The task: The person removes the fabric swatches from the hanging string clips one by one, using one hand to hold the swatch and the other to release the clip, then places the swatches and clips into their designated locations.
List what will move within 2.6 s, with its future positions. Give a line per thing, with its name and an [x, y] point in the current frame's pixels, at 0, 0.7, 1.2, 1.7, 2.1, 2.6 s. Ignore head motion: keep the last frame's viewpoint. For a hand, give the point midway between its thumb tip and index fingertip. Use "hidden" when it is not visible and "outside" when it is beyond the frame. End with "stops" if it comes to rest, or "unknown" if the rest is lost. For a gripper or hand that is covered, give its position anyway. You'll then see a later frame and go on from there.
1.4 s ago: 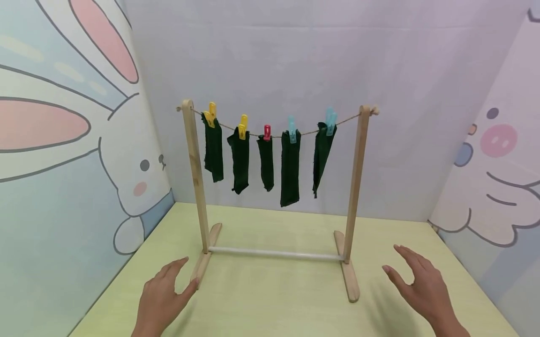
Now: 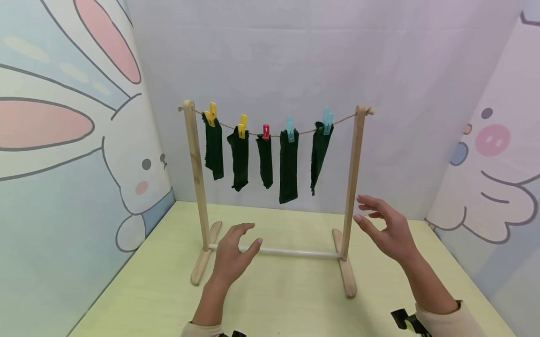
left hand: [257, 236] [293, 211] [306, 191] [315, 181] [315, 180] [312, 188]
right hand: [363, 211] [357, 171] [359, 139] [352, 118] [343, 105] [330, 107]

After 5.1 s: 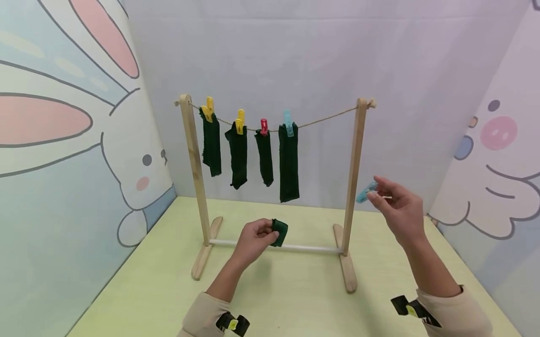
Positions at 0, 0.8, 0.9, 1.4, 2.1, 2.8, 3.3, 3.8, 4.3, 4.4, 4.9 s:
dark green fabric strip: [279, 231] [250, 241] [248, 242] [229, 244] [216, 265] [212, 272] [208, 276] [204, 277] stops
light blue clothespin: [365, 193] [375, 230] [375, 231] [379, 238] [375, 242] [369, 244] [367, 246] stops
left hand: [277, 234] [245, 246] [241, 247] [221, 250] [204, 277] [193, 300] [186, 297] [191, 276] [207, 254] [211, 251] [227, 237]
right hand: [376, 188] [384, 226] [385, 230] [388, 240] [386, 246] [379, 251] [379, 252] [377, 245] [375, 229] [374, 226] [362, 211]

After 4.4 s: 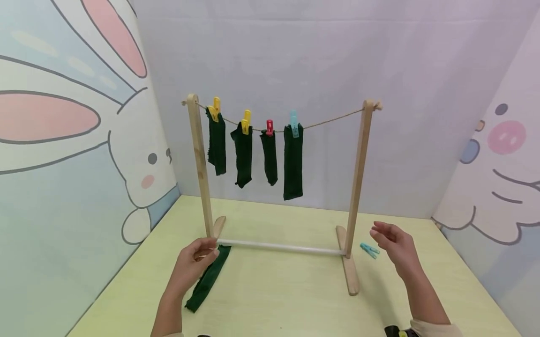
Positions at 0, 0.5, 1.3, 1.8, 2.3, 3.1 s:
left hand: [215, 250] [231, 236] [264, 211] [277, 200] [287, 192] [289, 194]
right hand: [378, 229] [366, 213] [348, 173] [338, 152] [327, 136] [309, 118]

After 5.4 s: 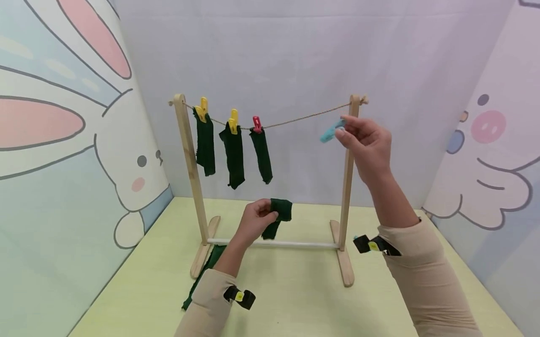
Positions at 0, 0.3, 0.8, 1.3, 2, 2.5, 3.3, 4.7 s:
wide dark green fabric strip: [281, 212] [278, 215] [270, 224] [258, 235] [239, 252] [231, 268] [226, 279] [225, 283]
light blue clothespin: [332, 132] [335, 152] [343, 180] [350, 201] [372, 222] [378, 232] [384, 238] [381, 245]
left hand: [278, 212] [274, 218] [265, 228] [253, 237] [233, 256] [224, 278] [215, 298] [212, 269]
right hand: [340, 124] [345, 146] [353, 177] [360, 198] [382, 218] [390, 232] [396, 245] [396, 231]

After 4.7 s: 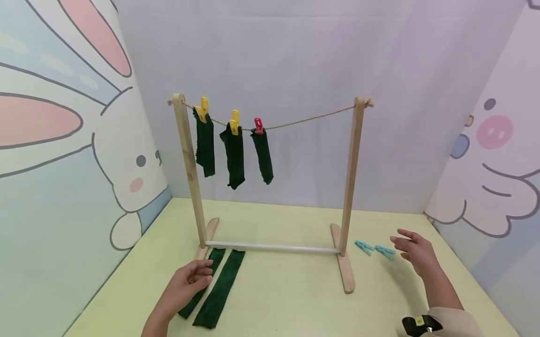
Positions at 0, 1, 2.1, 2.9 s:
left hand: [209, 273] [226, 232] [245, 208] [252, 184]
right hand: [399, 236] [372, 208] [340, 190] [316, 162]

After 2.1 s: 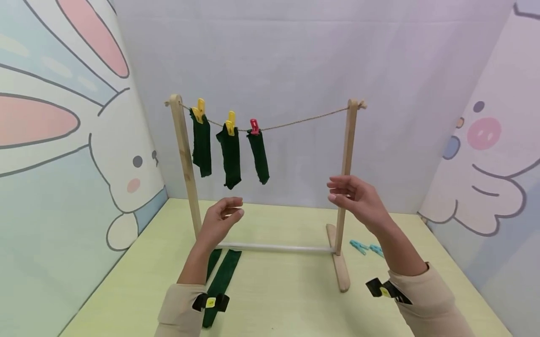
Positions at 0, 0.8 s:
left hand: [241, 207] [248, 184]
right hand: [334, 189] [311, 162]

